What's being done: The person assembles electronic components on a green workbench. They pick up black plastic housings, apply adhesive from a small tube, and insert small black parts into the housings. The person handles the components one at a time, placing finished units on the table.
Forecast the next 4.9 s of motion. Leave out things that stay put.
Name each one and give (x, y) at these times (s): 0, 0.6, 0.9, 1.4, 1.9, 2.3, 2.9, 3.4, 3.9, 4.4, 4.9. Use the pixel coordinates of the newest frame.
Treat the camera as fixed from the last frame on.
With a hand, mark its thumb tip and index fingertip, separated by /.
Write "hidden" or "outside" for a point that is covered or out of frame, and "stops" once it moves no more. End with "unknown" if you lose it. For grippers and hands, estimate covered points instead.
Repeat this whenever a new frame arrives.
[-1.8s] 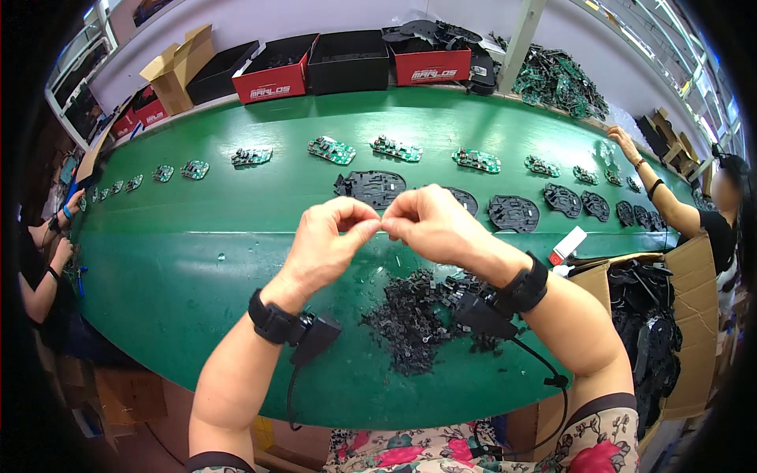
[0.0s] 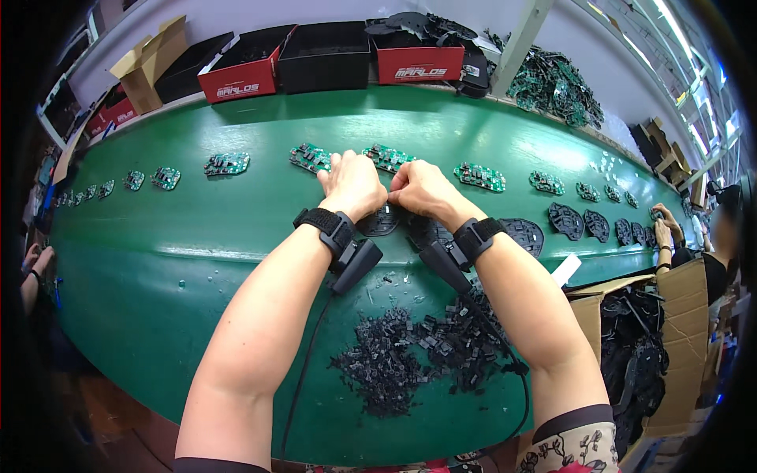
small black plastic part: hidden hidden hidden hidden (430, 311) (456, 276) (422, 269) (404, 197) (412, 199) hidden hidden
left hand: (376, 195)/(365, 180) (375, 178)/(359, 177) (305, 260)/(301, 268) (300, 291)/(296, 299) (300, 294)/(295, 302) (293, 298)/(291, 305) (294, 303)/(289, 306) (293, 306)/(289, 309) (292, 306)/(289, 309) (277, 299)/(276, 303) (236, 261)/(242, 264)
right hand: (393, 201)/(396, 194) (400, 197)/(399, 189) (435, 230)/(432, 225) (432, 313)/(438, 307) (436, 306)/(436, 300) (461, 276)/(460, 272) (427, 266)/(427, 263) (406, 197)/(414, 188) (416, 198)/(422, 193) (454, 242)/(457, 237) outside

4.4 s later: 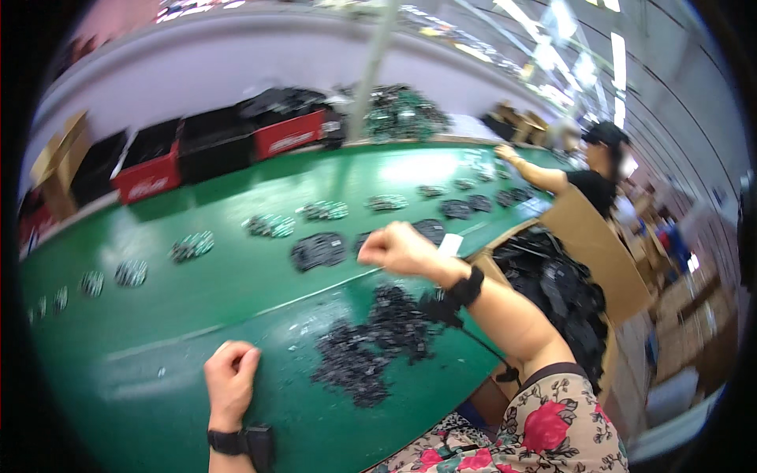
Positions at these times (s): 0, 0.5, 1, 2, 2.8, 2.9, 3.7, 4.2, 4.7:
stack of black plastic housings: hidden hidden (583, 380) (583, 372) (583, 372) (583, 372) (605, 360) (619, 337) (623, 329)
left hand: (253, 352)/(253, 356) (206, 334)/(211, 336) (531, 400)/(548, 349) (571, 397)/(595, 341) (567, 396)/(589, 353) (569, 393)/(588, 352) (586, 390)/(618, 354) (595, 367)/(637, 329) (599, 359)/(639, 319)
right hand: (364, 257)/(363, 254) (555, 394)/(551, 389) (576, 411)/(605, 367) (582, 392)/(596, 346) (591, 388)/(590, 347) (591, 386)/(590, 348) (616, 374)/(616, 337) (631, 353)/(630, 311) (633, 345)/(635, 302)

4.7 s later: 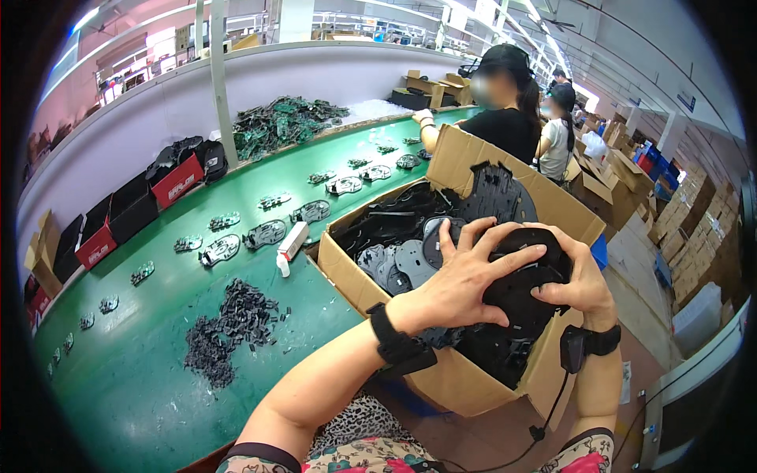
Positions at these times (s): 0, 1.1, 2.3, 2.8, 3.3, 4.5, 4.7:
stack of black plastic housings: (517, 274) (133, 414) (132, 408) (134, 406) (136, 400) hidden hidden
black plastic housing: hidden hidden hidden (175, 412) (177, 408) (193, 402) (193, 402)
left hand: (498, 321)/(540, 254) (148, 439)/(114, 400) (152, 426)/(120, 407) (153, 417)/(124, 401) (156, 421)/(115, 396) (181, 461)/(175, 452) (167, 439)/(143, 424)
right hand: (539, 295)/(527, 231) (131, 411)/(120, 383) (459, 320)/(460, 304) (371, 313)/(367, 299) (187, 399)/(170, 378) (129, 371)/(127, 357) (121, 351)/(121, 345)

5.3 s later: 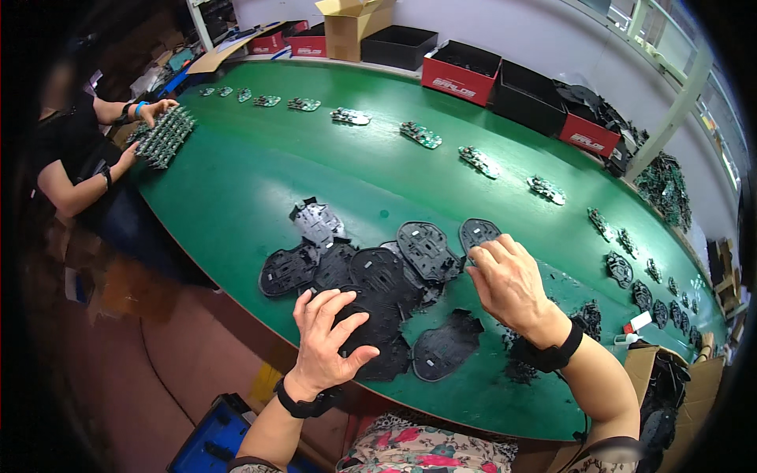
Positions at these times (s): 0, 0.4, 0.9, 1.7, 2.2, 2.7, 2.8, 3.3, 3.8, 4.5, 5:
small white glue tube: (626, 339) (626, 339) (626, 339) (626, 339) (626, 339) (633, 337) (640, 346) (507, 374) (471, 375) (412, 382) (380, 367)
black plastic housing: (427, 251) (425, 235) (421, 229) (430, 227) stops
black plastic housing: (336, 265) (336, 265) (344, 248) (345, 255) stops
left hand: (382, 351)/(362, 319) (323, 280)/(330, 256) (334, 258)/(343, 225) (375, 302)/(384, 269) (269, 310)/(273, 298) (290, 308)/(295, 300) (305, 306)/(310, 299) (317, 311)/(318, 304) stops
right hand: (472, 274)/(474, 261) (460, 268)/(454, 262) (444, 276)/(442, 269) (456, 298)/(454, 288) (625, 361)/(632, 357) (623, 335)/(625, 336) (630, 346)/(633, 341) (501, 388)/(506, 359) (465, 382)/(470, 365) (409, 391)/(420, 375) (379, 374)/(386, 359)

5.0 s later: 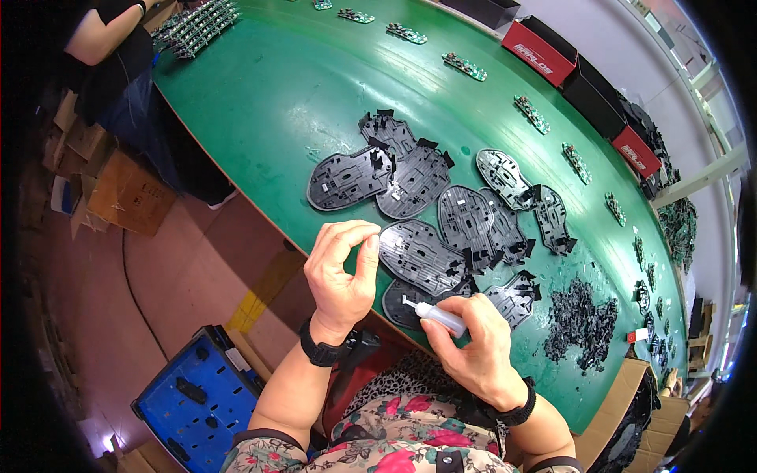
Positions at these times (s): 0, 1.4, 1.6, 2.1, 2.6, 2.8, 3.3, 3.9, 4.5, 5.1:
small white glue tube: (439, 317) (508, 221) (493, 212) (526, 207) (517, 213) (530, 200) (513, 171) (566, 197) (568, 193) (430, 186)
left hand: (372, 236)/(374, 230) (367, 237)/(367, 231) (364, 237)/(364, 232) stops
right hand: (428, 325)/(443, 308) (497, 228)/(509, 215) (483, 216)/(495, 204) (516, 210)/(526, 203) (510, 216)/(519, 209) (521, 203)/(530, 197) (507, 170)/(517, 168) (559, 196)/(568, 196) (560, 193)/(570, 190) (419, 190)/(433, 180)

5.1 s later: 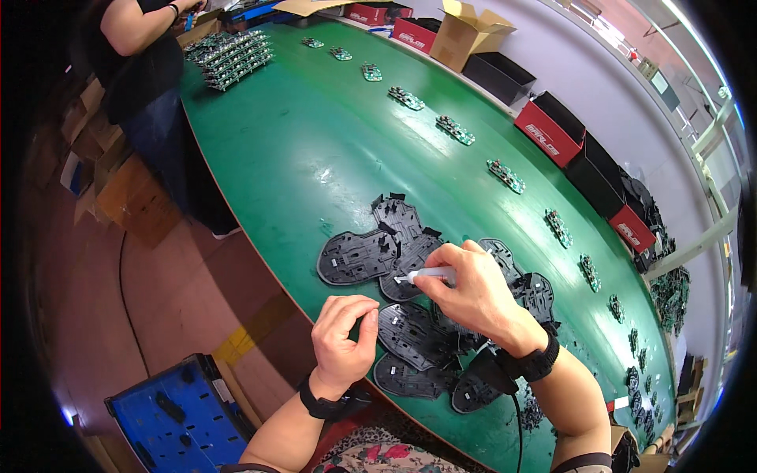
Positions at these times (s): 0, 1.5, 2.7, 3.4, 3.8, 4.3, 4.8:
small white glue tube: (432, 276) (469, 245) (529, 256) (433, 241) (420, 240) (479, 237) (634, 401)
black plastic housing: (409, 267) (409, 267) (421, 228) (432, 214) stops
right hand: (421, 279)/(435, 269) (461, 248)/(474, 237) (527, 257)/(532, 250) (424, 243)/(437, 238) (411, 242)/(424, 235) (473, 239)/(484, 227) (633, 407)/(631, 387)

